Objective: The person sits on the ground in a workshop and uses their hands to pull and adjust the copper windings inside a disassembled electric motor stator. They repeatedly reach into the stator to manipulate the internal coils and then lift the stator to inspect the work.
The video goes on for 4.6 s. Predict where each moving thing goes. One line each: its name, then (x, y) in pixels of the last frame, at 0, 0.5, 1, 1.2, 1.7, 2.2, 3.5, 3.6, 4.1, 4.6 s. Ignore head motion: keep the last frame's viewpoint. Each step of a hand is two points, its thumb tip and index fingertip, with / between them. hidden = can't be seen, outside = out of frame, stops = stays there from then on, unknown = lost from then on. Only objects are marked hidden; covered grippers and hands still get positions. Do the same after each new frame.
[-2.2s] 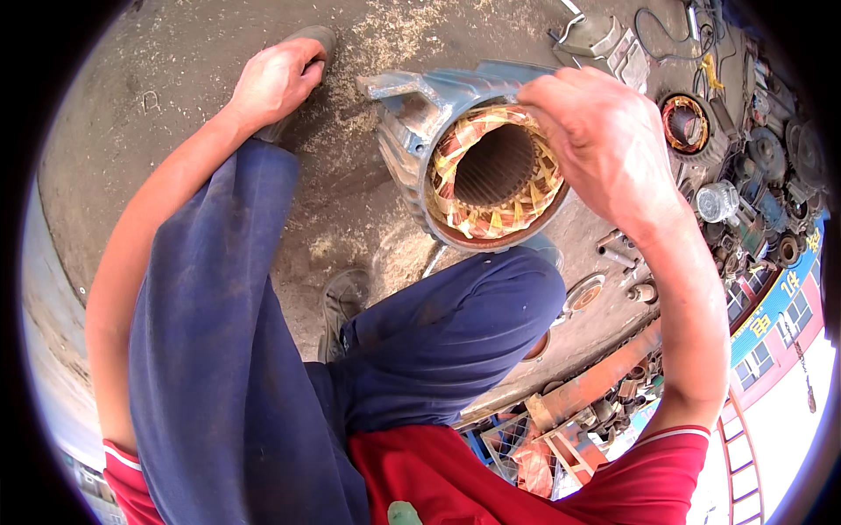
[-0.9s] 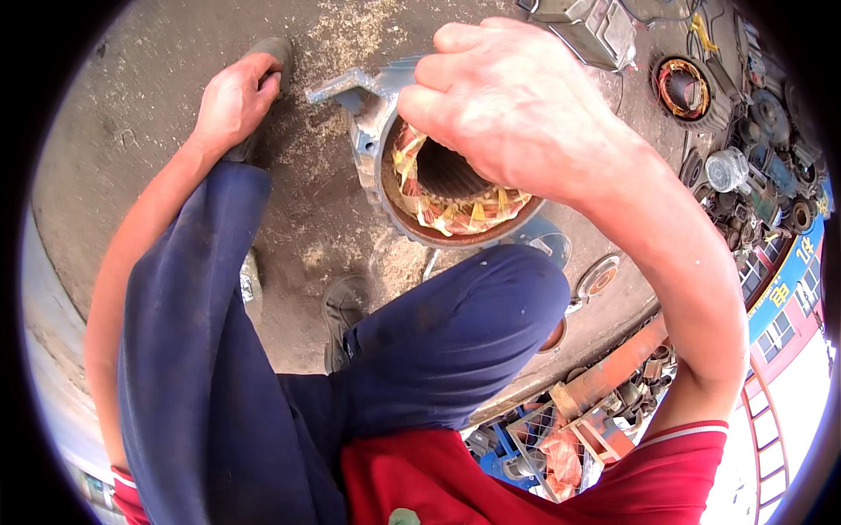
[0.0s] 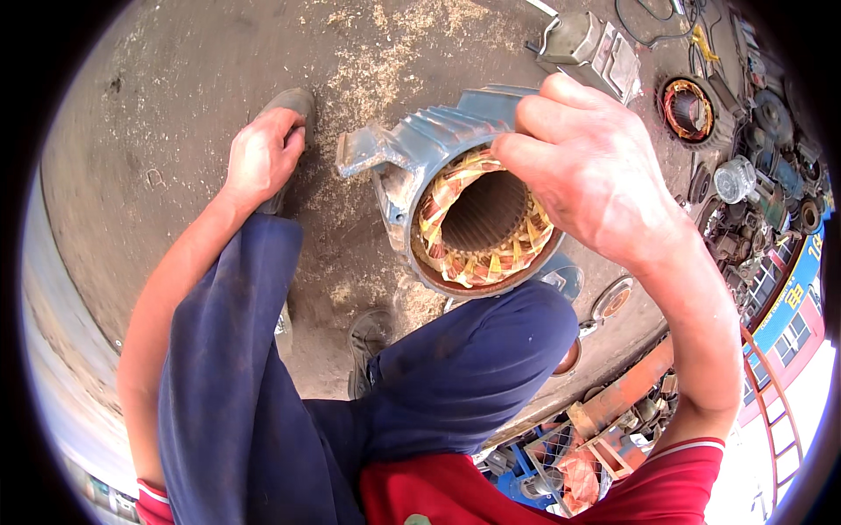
thin wooden stick: hidden hidden hidden (441, 204) (468, 209) (491, 214) (456, 183) (453, 195) (458, 195) (464, 213)
left hand: (297, 132)/(297, 124) (296, 136)/(297, 129) (296, 134)/(296, 128) (295, 132)/(294, 125) (299, 131)/(298, 123) (292, 129)/(291, 124) (296, 145)/(297, 137) (292, 144)/(295, 133) (313, 144)/(314, 137) (316, 142)/(317, 134)
right hand: (526, 177)/(535, 168) (496, 220)/(505, 204) (498, 169)/(501, 164) (492, 173)/(493, 176) (489, 167)/(496, 172) (522, 234)/(521, 227) (460, 237)/(463, 224) (461, 240)/(465, 231) (470, 228)/(473, 228) (481, 241)/(481, 237)

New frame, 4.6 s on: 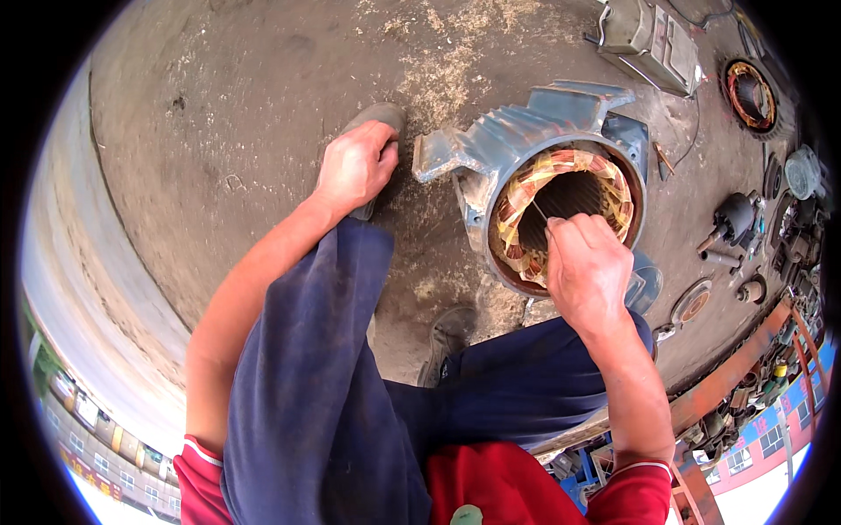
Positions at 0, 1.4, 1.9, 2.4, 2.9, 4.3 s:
thin wooden stick: (540, 213) (512, 191) (517, 209) hidden hidden hidden
left hand: (391, 145)/(392, 137) (367, 146)/(369, 139) (362, 146)/(360, 139) (369, 146)/(374, 136) (367, 147)/(369, 138) (388, 142)/(387, 133)
right hand: (557, 241)/(557, 237) (531, 229)/(528, 219) (544, 243)/(553, 237) (531, 227)/(534, 221) (544, 234)/(542, 226) (539, 225)/(540, 219)

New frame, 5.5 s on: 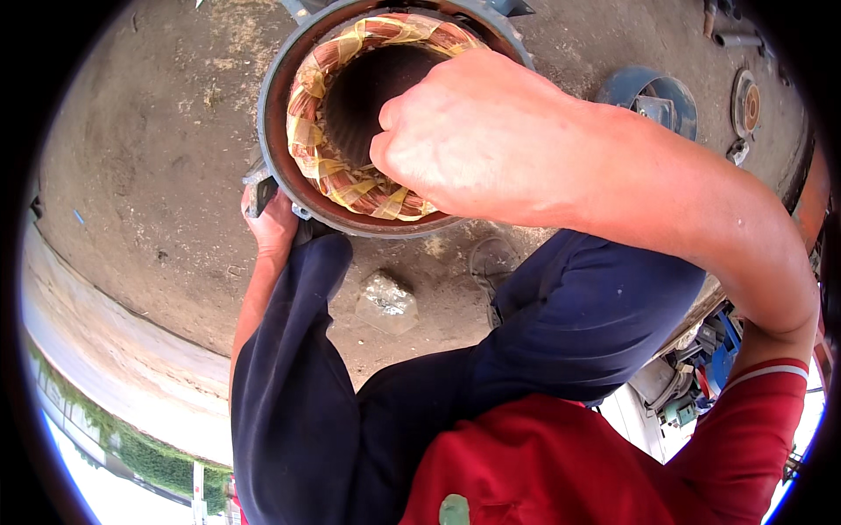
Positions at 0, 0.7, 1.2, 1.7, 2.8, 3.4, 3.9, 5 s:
thin wooden stick: hidden hidden hidden (404, 159) hidden (416, 170) hidden (430, 155)
left hand: (287, 181)/(284, 176) (290, 177)/(285, 171) (289, 176)/(283, 167) (290, 174)/(282, 165) (291, 168)/(284, 161) stops
right hand: (439, 166)/(432, 156) (450, 141)/(446, 131) (439, 159)/(435, 147) (447, 133)/(442, 119) (433, 149)/(436, 138) (425, 136)/(435, 127) (440, 155)/(444, 145) (462, 135)/(454, 129)

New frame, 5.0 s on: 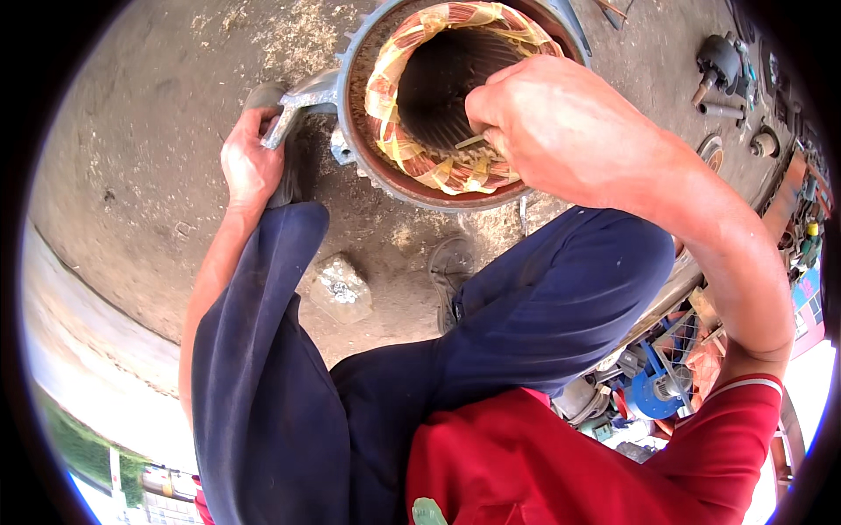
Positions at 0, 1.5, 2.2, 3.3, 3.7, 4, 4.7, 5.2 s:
thin wooden stick: (470, 140) (463, 137) (485, 139) (499, 131) (501, 125) (502, 121) (502, 124) (510, 117)
right hand: (510, 131)/(499, 125) (453, 95)/(476, 98) (477, 100)/(495, 91) (503, 94)/(512, 85) (496, 86)/(495, 79) (502, 89)/(514, 82) (495, 93)/(507, 88) (500, 114)/(501, 109)

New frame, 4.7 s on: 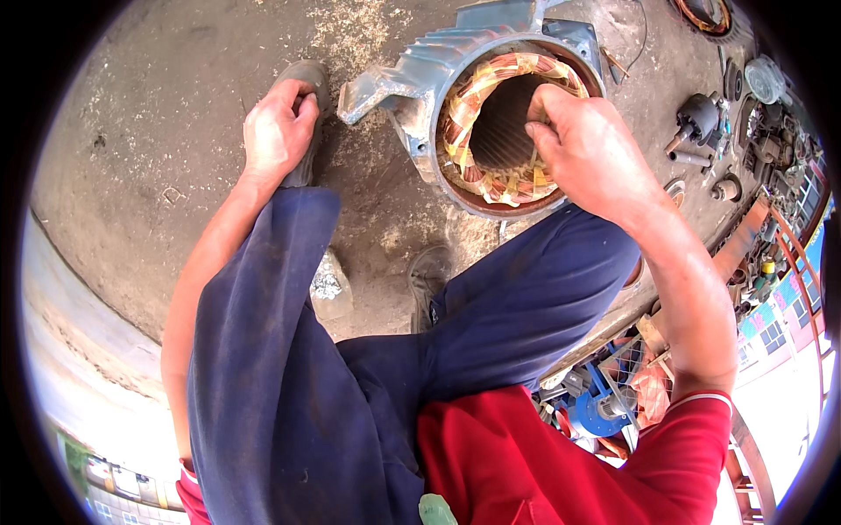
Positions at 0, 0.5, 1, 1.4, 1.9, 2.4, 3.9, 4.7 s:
right hand: (536, 128)/(545, 126) (529, 144)/(531, 140) (550, 125)/(561, 123) (530, 122)/(539, 115) (532, 124)/(540, 117) (517, 118)/(528, 118) (531, 135)/(532, 129) (509, 106)/(527, 108)

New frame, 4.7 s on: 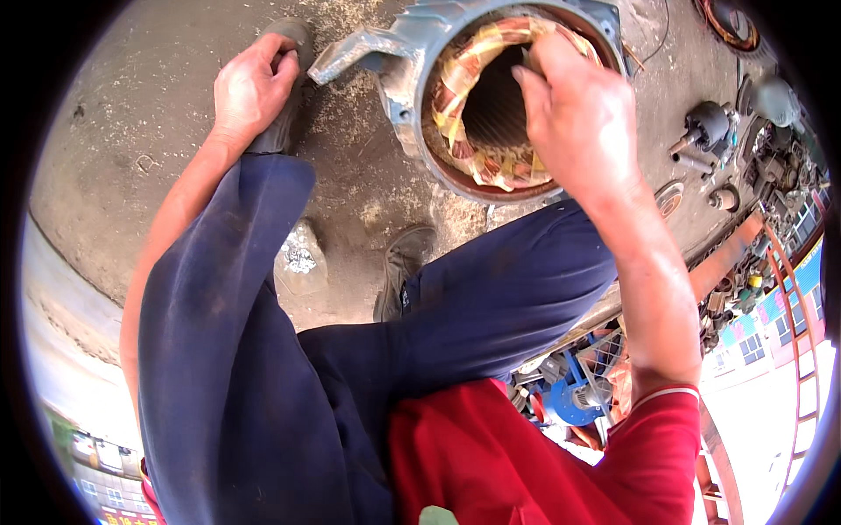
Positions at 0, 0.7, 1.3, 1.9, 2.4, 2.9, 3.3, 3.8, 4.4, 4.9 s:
thin wooden stick: hidden hidden hidden (585, 134) (568, 135) (553, 137) (546, 139) (556, 130) (552, 137) (548, 143)
right hand: (517, 84)/(538, 88) (562, 128)/(582, 130) (534, 130)/(541, 124) (587, 115)/(601, 123) (541, 126)/(545, 117) (556, 116)/(584, 119) (547, 124)/(570, 119) (565, 109)/(589, 113) (552, 120)/(568, 120) (554, 129)/(570, 125)

